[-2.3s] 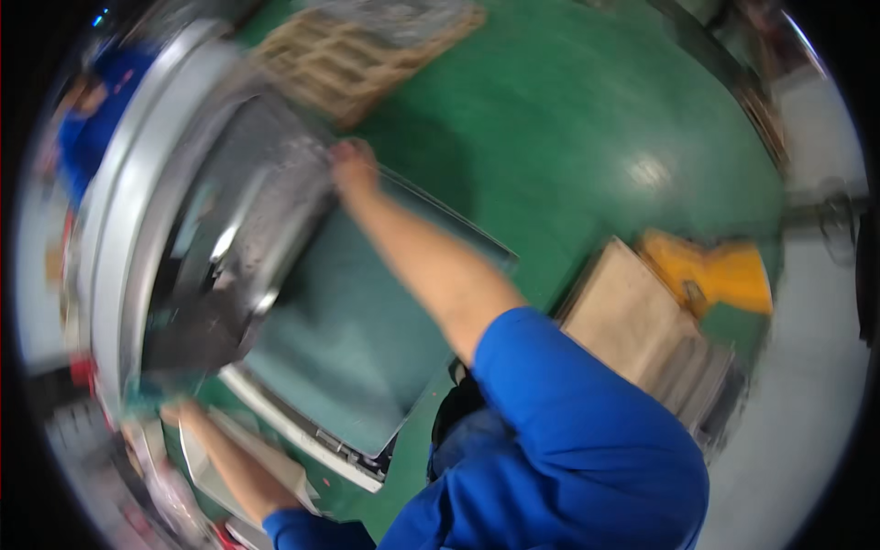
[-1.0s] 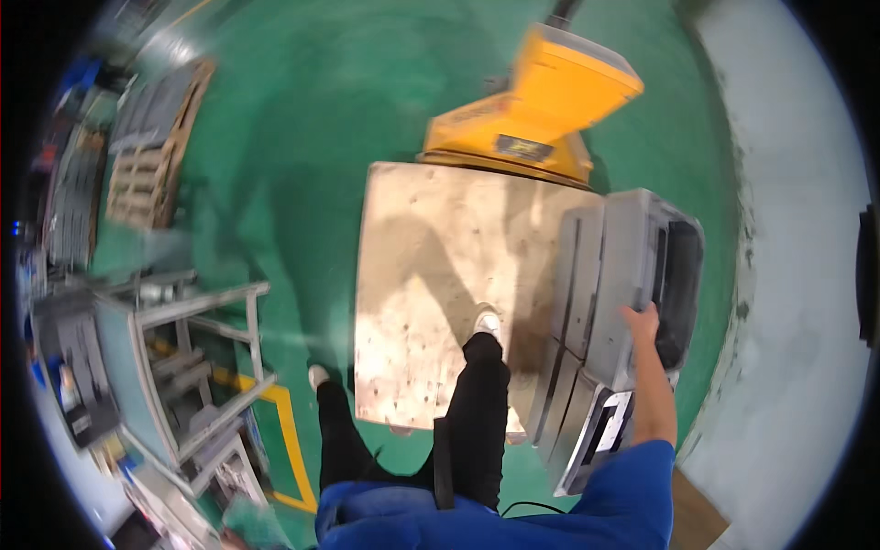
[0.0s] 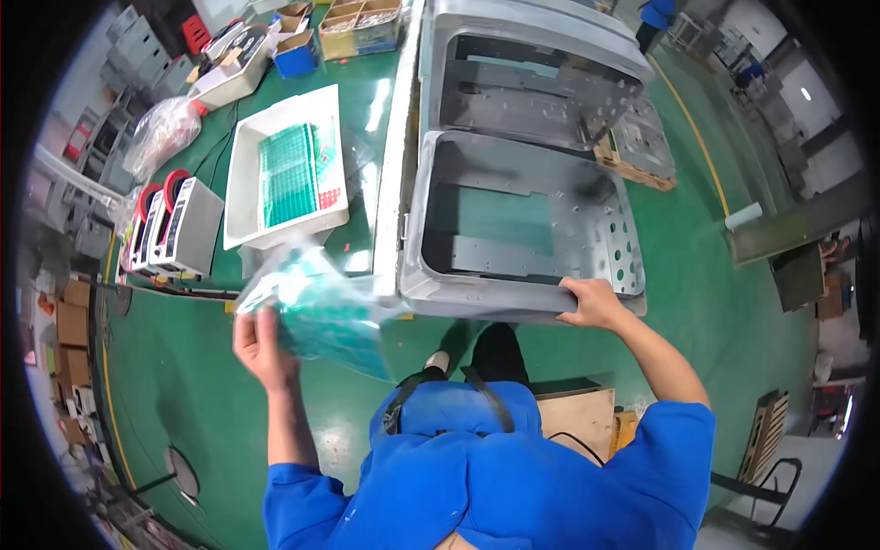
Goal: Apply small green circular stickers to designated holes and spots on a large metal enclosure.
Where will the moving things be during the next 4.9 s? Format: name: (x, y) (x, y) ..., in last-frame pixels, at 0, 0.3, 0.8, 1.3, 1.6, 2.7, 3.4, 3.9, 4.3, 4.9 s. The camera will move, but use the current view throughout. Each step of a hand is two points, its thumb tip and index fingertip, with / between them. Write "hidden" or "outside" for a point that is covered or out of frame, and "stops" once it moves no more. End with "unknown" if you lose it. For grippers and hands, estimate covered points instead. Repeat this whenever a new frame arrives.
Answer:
clear sheets of green dot stickers: (316, 309) (510, 246) (539, 215) (528, 236) (526, 241) (528, 234) (542, 222) (545, 249) stops
small green round sticker: hidden hidden (534, 178) (511, 168) (505, 172) stops
small green round sticker: hidden hidden hidden hidden hidden hidden (524, 201) (549, 204) stops
left hand: (265, 304)/(267, 295) (482, 222)/(482, 221) (528, 198)/(526, 199) (502, 208)/(501, 215) (508, 217)/(506, 224) (509, 213)/(507, 220) (525, 207)/(524, 208) (525, 222)/(521, 228) unknown
right hand: (562, 321)/(565, 293) (587, 240)/(587, 219) (542, 191)/(536, 188) (515, 178)/(515, 178) (509, 176)/(509, 176) (506, 175)/(506, 174) (533, 199)/(527, 197) (551, 203)/(551, 202) (559, 210)/(558, 211) (558, 208)/(559, 209)

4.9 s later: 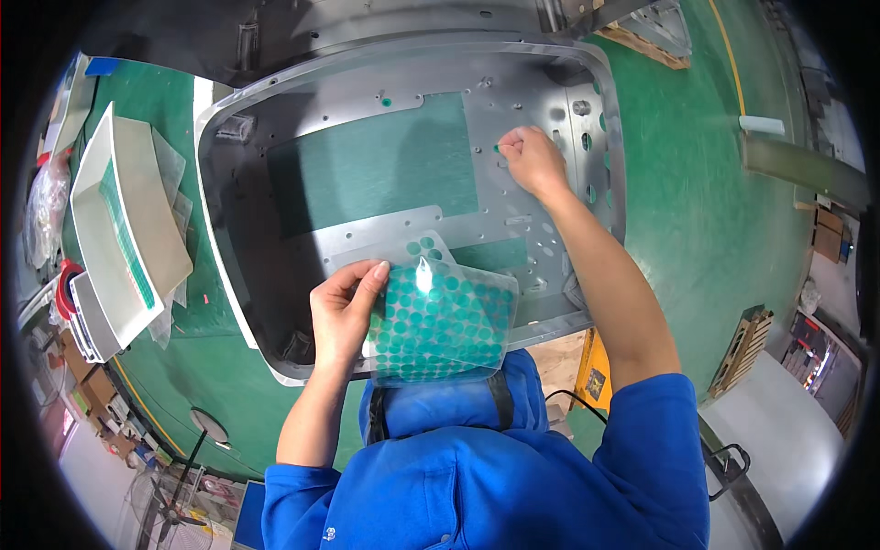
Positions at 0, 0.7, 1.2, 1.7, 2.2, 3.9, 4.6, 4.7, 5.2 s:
clear sheets of green dot stickers: (437, 313) (426, 312) (417, 311) (355, 402) (376, 460) (386, 416) (390, 415) (390, 414) (377, 418)
small green round sticker: hidden hidden hidden hidden (405, 417) (416, 211) (413, 213) (412, 213) (400, 232)
right hand: (505, 147)/(507, 147) (502, 150)/(504, 149) (502, 140)/(514, 130) (402, 391)/(393, 365) (406, 429)/(402, 419) (424, 210)/(425, 209) (421, 214)/(420, 211) (421, 216)/(420, 209) (400, 228)/(399, 215)

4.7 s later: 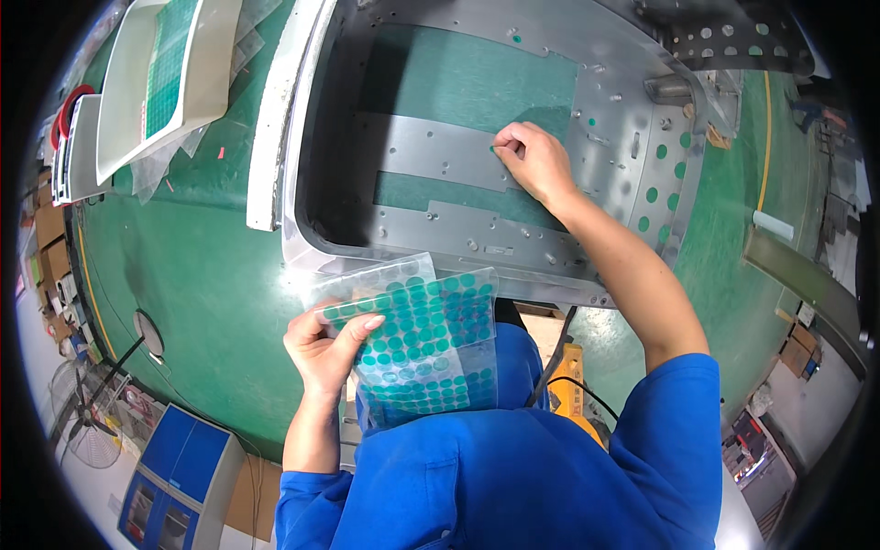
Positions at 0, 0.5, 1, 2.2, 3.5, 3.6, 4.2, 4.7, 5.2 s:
clear sheets of green dot stickers: (417, 341) (403, 340) (406, 353) (414, 355) (378, 367) (379, 371) (386, 366) (308, 362) (315, 357)
small green round sticker: hidden hidden (452, 288) (504, 176) stops
small green round sticker: hidden hidden hidden hidden hidden hidden (416, 308) (438, 215) (436, 215)
left hand: (375, 316)/(352, 325) (353, 319)/(335, 328) (372, 328)/(362, 326) (360, 329)/(350, 331) (346, 345)/(333, 338) (347, 346)/(335, 339) (350, 336)/(342, 336) (243, 357)/(239, 355) (250, 352)/(248, 348)
right hand: (502, 153)/(502, 147) (500, 143)/(500, 133) (470, 293)/(464, 280) (512, 176)/(512, 174) (423, 312)/(414, 292) (422, 314)/(415, 298) (446, 302)/(438, 305) (453, 213)/(453, 211) (449, 213)/(451, 212)

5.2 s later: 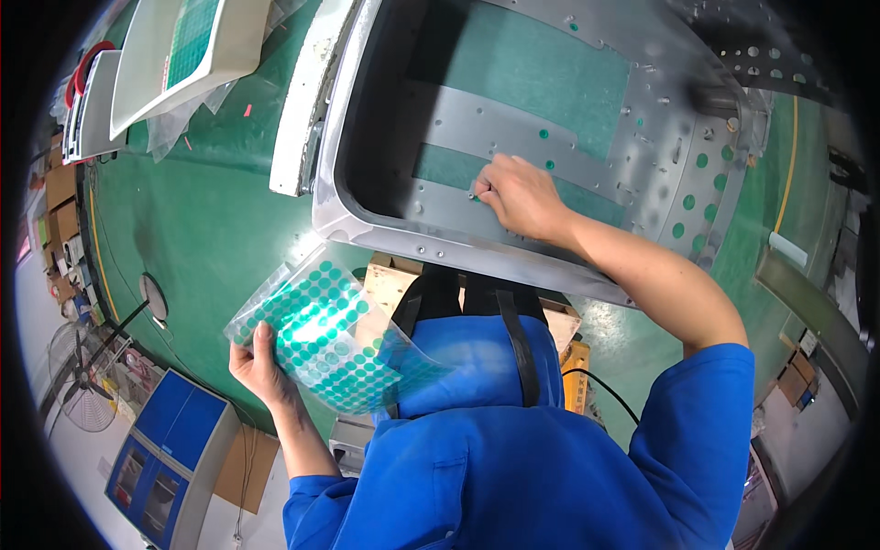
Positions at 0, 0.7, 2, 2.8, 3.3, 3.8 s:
clear sheets of green dot stickers: (330, 334) hidden (391, 341) (387, 278) (386, 256) (376, 255)
small green round sticker: hidden hidden hidden hidden (415, 167) (425, 59)
right hand: (487, 195)/(489, 194) (486, 196)/(487, 192) (444, 271)/(440, 253) (442, 196)/(437, 179) (440, 172)/(436, 159) (439, 57)/(439, 55)

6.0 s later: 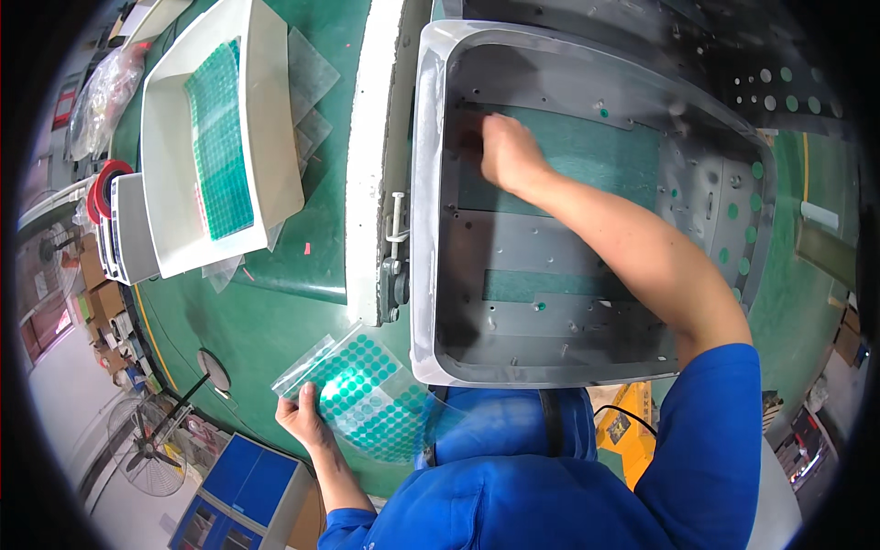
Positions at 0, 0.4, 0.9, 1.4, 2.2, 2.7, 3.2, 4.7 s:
gray metal enclosure: (577, 213) (577, 213) (601, 226) (658, 223) (603, 213) stops
clear sheets of green dot stickers: (364, 396) (375, 416) (396, 396) (336, 407) (467, 147) (652, 333) (619, 290) (580, 279)
small green round sticker: hidden hidden hidden hidden hidden hidden (662, 220) (590, 89)
left hand: (306, 384)/(301, 380) (306, 416)/(300, 413) (302, 399)/(304, 396) (263, 292)/(289, 216) (345, 135)/(349, 129) (653, 293)/(637, 284) (593, 236)/(571, 244) (551, 248)/(535, 249)
right hand: (485, 146)/(472, 138) (502, 188)/(478, 172) (590, 376)/(604, 357) unknown

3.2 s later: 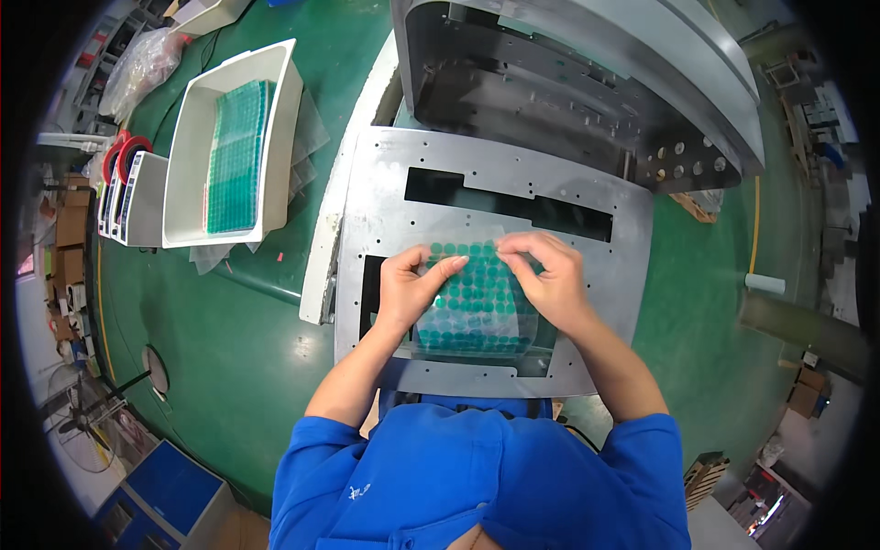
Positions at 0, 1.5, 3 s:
clear sheets of green dot stickers: (474, 296) (450, 287) (475, 314)
small green round sticker: (498, 249) (475, 172) (475, 172)
left hand: (460, 261)/(449, 267) (432, 265)/(425, 267) (463, 291)/(451, 301)
right hand: (509, 258)/(510, 251) (474, 200)/(476, 191) (533, 232)/(532, 233)

